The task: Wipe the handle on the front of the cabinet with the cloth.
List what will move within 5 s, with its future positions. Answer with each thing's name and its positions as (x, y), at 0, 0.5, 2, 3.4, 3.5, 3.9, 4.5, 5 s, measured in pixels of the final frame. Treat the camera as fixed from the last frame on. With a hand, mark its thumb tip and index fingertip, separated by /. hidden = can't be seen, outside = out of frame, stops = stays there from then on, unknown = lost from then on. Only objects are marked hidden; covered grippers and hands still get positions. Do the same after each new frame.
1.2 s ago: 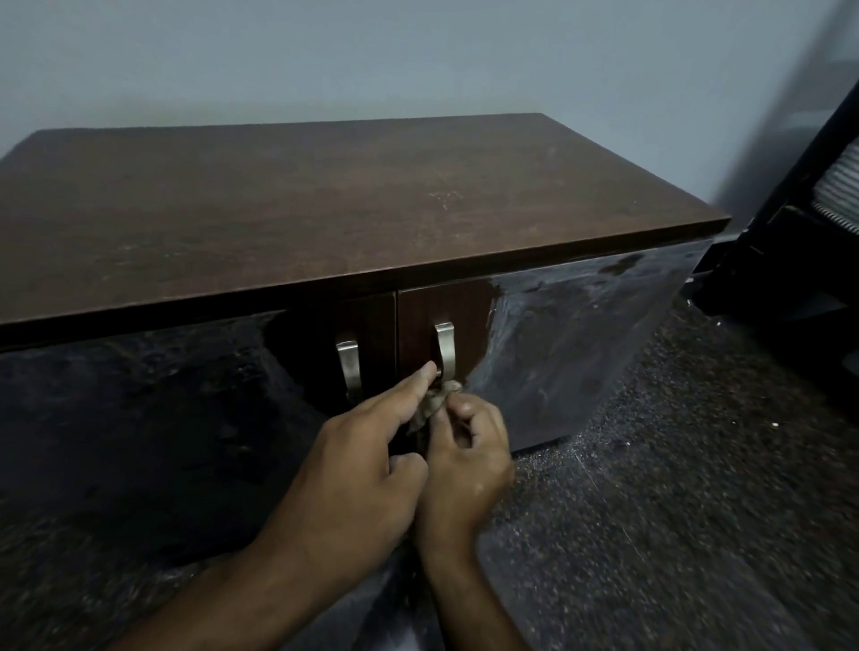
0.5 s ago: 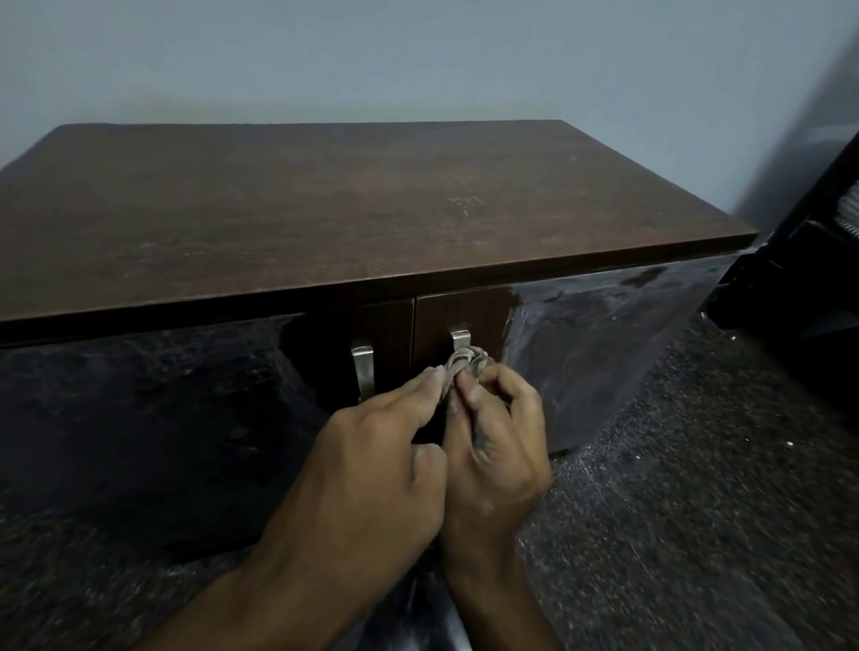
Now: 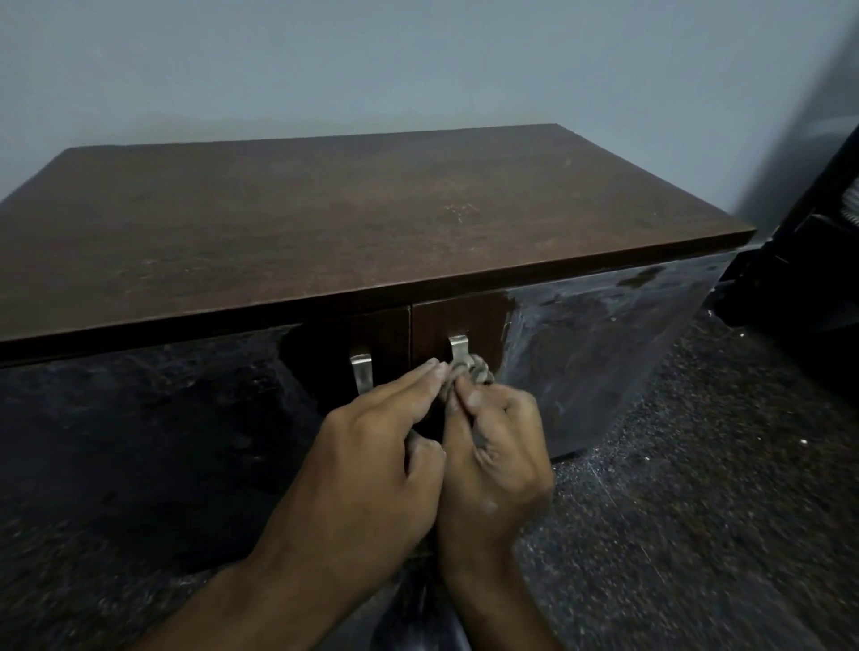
checked beige cloth: (466, 375) (458, 363) (382, 375) (430, 470) (408, 455) (359, 473) (364, 443) (376, 493)
left hand: (428, 427)/(452, 347) (433, 422)/(451, 334) (314, 395)/(359, 337) (303, 401)/(348, 363) (299, 399)/(339, 357) (290, 399)/(322, 352) (321, 426)/(349, 385) (357, 465)/(361, 471)
right hand: (461, 389)/(459, 385) (466, 377)/(469, 367) (409, 373)/(401, 373) (464, 411)/(469, 397) (435, 396)/(436, 376) (378, 418)/(380, 413) (382, 425)/(385, 429) (385, 422)/(388, 424)

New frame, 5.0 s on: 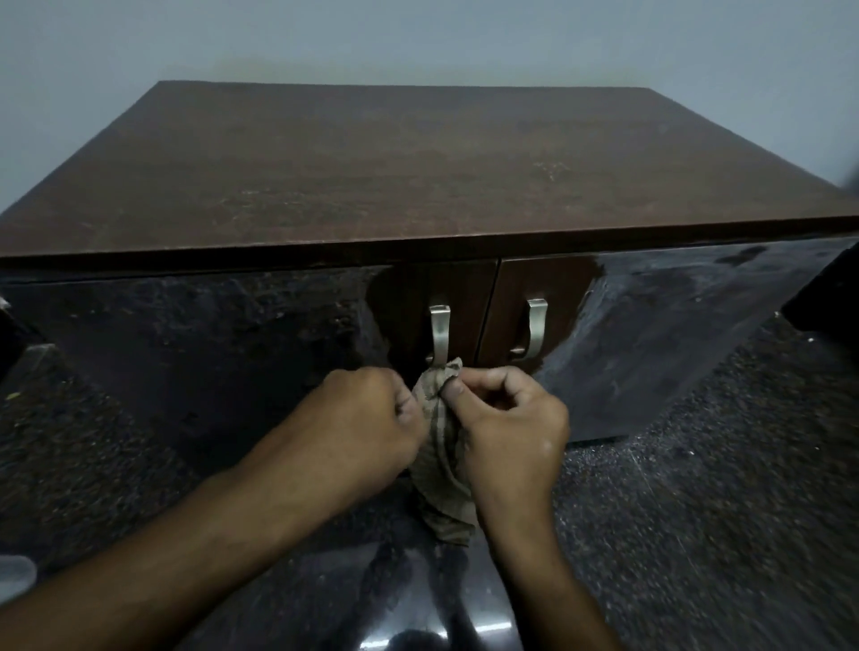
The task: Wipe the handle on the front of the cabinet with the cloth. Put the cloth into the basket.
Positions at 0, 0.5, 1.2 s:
checked beige cloth: (439, 443) (490, 470) (425, 474)
left hand: (424, 414)/(427, 420) (487, 452)/(483, 449) (404, 554)/(411, 445)
right hand: (450, 378)/(455, 379) (538, 496)/(524, 478) (429, 456)/(409, 438)

